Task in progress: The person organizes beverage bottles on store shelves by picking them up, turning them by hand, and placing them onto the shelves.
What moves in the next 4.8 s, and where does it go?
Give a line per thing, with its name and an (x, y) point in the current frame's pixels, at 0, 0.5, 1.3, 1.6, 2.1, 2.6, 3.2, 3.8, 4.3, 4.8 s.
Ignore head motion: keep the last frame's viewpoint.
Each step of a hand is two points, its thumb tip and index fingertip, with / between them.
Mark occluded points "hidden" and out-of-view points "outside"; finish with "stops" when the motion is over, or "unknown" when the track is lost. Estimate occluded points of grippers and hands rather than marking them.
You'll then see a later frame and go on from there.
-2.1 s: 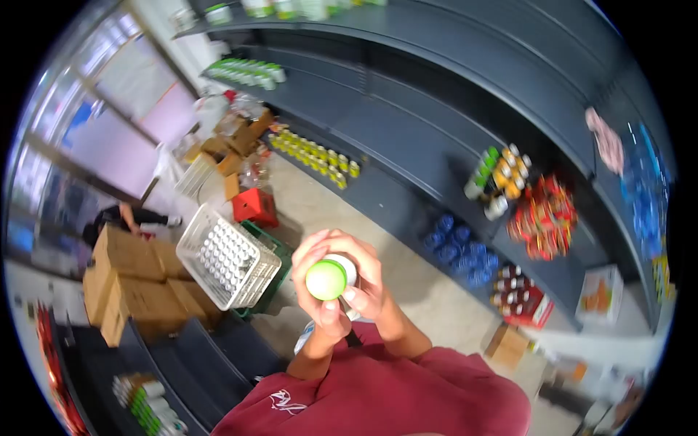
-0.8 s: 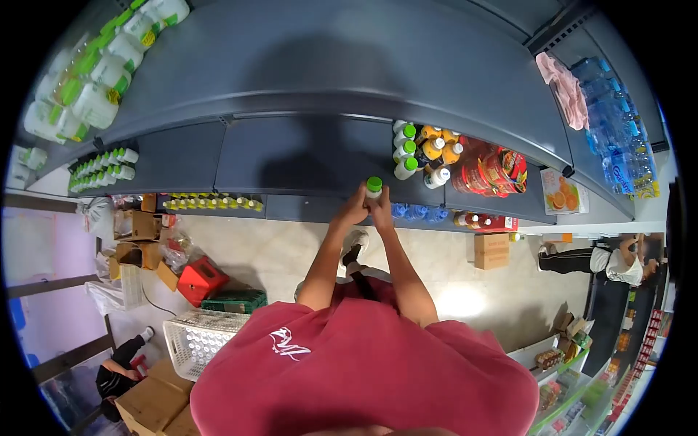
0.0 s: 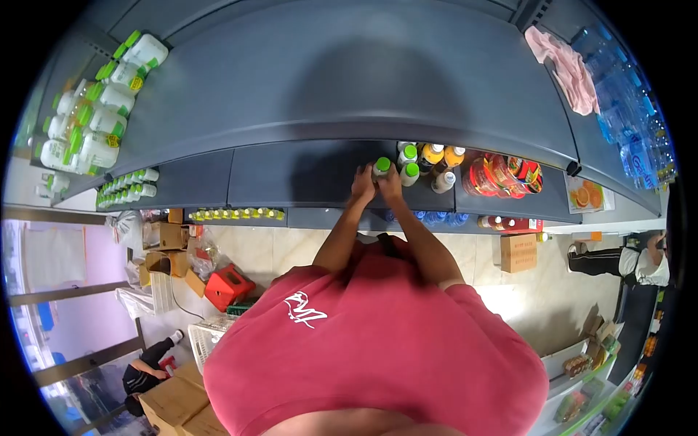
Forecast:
white bottle with green cap: (381, 169) (379, 159) (386, 139) (388, 141) (387, 138) stops
left hand: (379, 178)/(372, 165) (378, 165)/(371, 158) (388, 139)/(388, 130) (390, 140)/(391, 131) (378, 146)/(378, 134) (338, 253)/(340, 252) (324, 328)/(327, 329) (348, 402)/(354, 400) (369, 409)/(371, 404) outside
right hand: (376, 172)/(386, 161) (375, 161)/(389, 152) (391, 133)/(386, 134) (394, 125)/(386, 129) (395, 131)/(390, 134) (366, 196)/(358, 207) (354, 261)/(360, 262) (304, 335)/(306, 333) (308, 401)/(310, 400) outside

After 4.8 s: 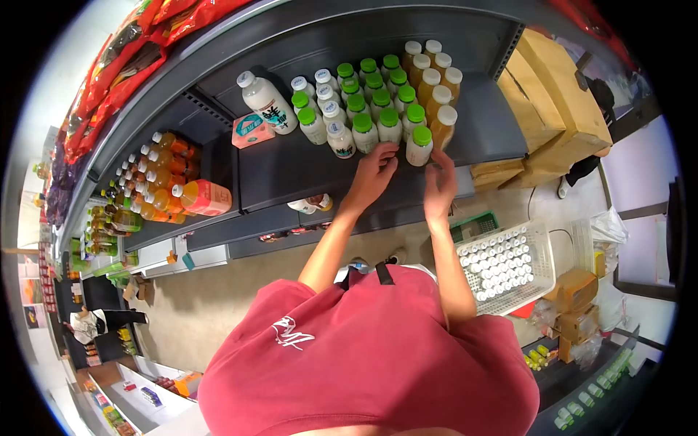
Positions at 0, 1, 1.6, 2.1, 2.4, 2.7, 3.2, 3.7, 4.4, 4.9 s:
white bottle with green cap: (419, 146) (415, 145) (413, 137) (387, 178) (390, 212) (447, 330) outside outside outside outside
left hand: (397, 163)/(397, 151) (414, 156)/(405, 129) (400, 141)/(410, 104) (373, 178)/(397, 150) (370, 210)/(405, 186) (433, 343)/(471, 316) outside outside outside outside
right hand: (431, 168)/(438, 154) (423, 152)/(424, 130) (419, 143)/(416, 117) (385, 182)/(395, 160) (386, 225)/(401, 199) (444, 351)/(466, 328) outside outside outside outside

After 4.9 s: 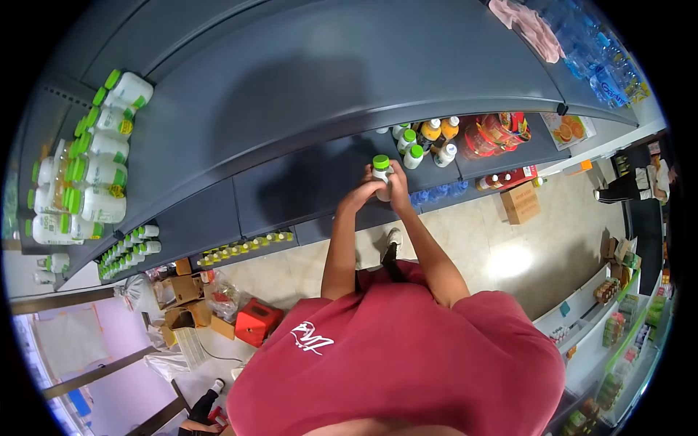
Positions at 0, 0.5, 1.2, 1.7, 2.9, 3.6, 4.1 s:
white bottle with green cap: (381, 175) (385, 162) (387, 154) (384, 143) (386, 138) (386, 138) hidden
left hand: (384, 182)/(382, 166) (386, 170)/(380, 160) (386, 154)/(378, 149) (381, 139)/(379, 136) (375, 220)/(377, 223) (380, 296)/(379, 298) (399, 373)/(403, 374)
right hand: (389, 174)/(381, 164) (382, 164)/(387, 153) (386, 155)/(395, 142) (383, 143)/(386, 136) (381, 196)/(378, 196) (435, 239)/(437, 242) (361, 289)/(362, 288)

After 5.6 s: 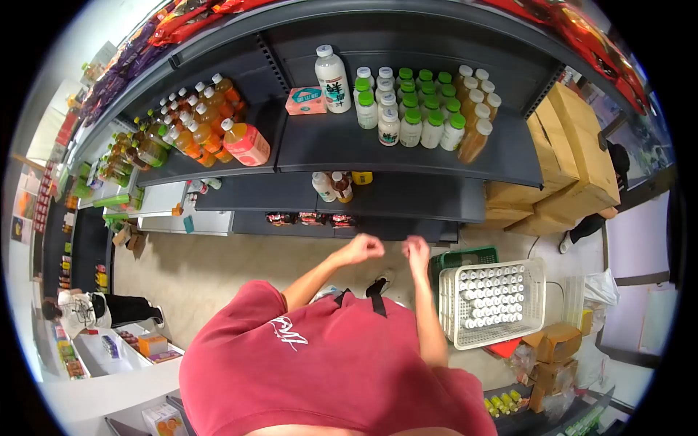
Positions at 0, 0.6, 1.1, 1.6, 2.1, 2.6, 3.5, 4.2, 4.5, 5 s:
small white bottle with white cap and teal label: (389, 128) (389, 128) (389, 126) (385, 130) (379, 131) (374, 123) (345, 144) (339, 234) (392, 376) outside
left hand: (382, 253)/(381, 252) (375, 136)/(374, 131) (390, 145)/(376, 123) (387, 141)/(376, 126) (384, 137)/(377, 125) (372, 124)/(363, 105) (324, 153)/(348, 120) (314, 232)/(356, 209) (369, 378)/(414, 356) outside
right hand: (411, 241)/(408, 237) (401, 143)/(398, 137) (393, 149)/(401, 130) (392, 148)/(397, 134) (390, 145)/(393, 135) (382, 121)/(377, 109) (349, 155)/(360, 128) (332, 253)/(364, 221) (383, 398)/(424, 370) outside

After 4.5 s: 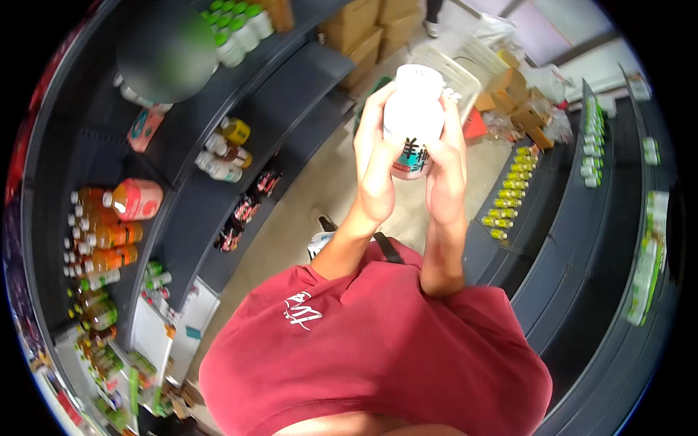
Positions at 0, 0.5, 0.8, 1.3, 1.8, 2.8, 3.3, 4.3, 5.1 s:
small white bottle with white cap and teal label: (413, 120) (591, 290) (590, 323) (595, 327) (551, 338) (504, 355) stops
left hand: (401, 137)/(402, 87) (578, 292)/(587, 261) (583, 321)/(589, 300) (590, 322)/(596, 322) (539, 336)/(549, 336) (502, 355)/(504, 352) (499, 354)/(504, 351) (500, 335)/(498, 336) (476, 301)/(472, 297)
right hand: (436, 139)/(426, 91) (584, 302)/(595, 278) (580, 331)/(591, 316) (584, 331)/(590, 328) (547, 335)/(547, 337) (506, 350)/(496, 355) (507, 352)/(495, 350) (490, 344)/(492, 338) (493, 343)/(492, 337)

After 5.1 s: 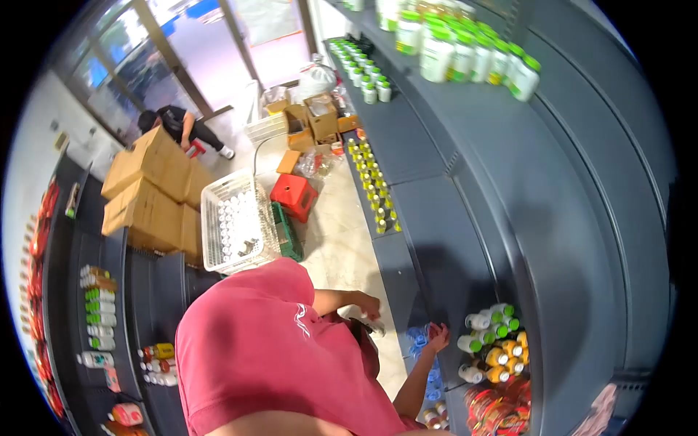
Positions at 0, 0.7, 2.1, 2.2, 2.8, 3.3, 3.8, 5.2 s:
white bottle with green cap: (104, 319) (104, 319) (104, 319) (104, 319) (104, 319) (102, 319) (102, 320) (76, 344)
left hand: (373, 322)/(369, 321) (86, 382)/(99, 375) (65, 306)/(69, 303) (67, 299)/(70, 295) (97, 318)/(96, 316) (105, 319)/(103, 325) (104, 319)/(102, 324) (76, 347)/(75, 344)
right hand: (447, 326)/(443, 322) (338, 305)/(339, 309) (216, 295)/(217, 297) (207, 294)/(207, 296) (105, 307)/(107, 309) (105, 317)/(101, 313) (106, 319)/(102, 316) (74, 345)/(74, 339)

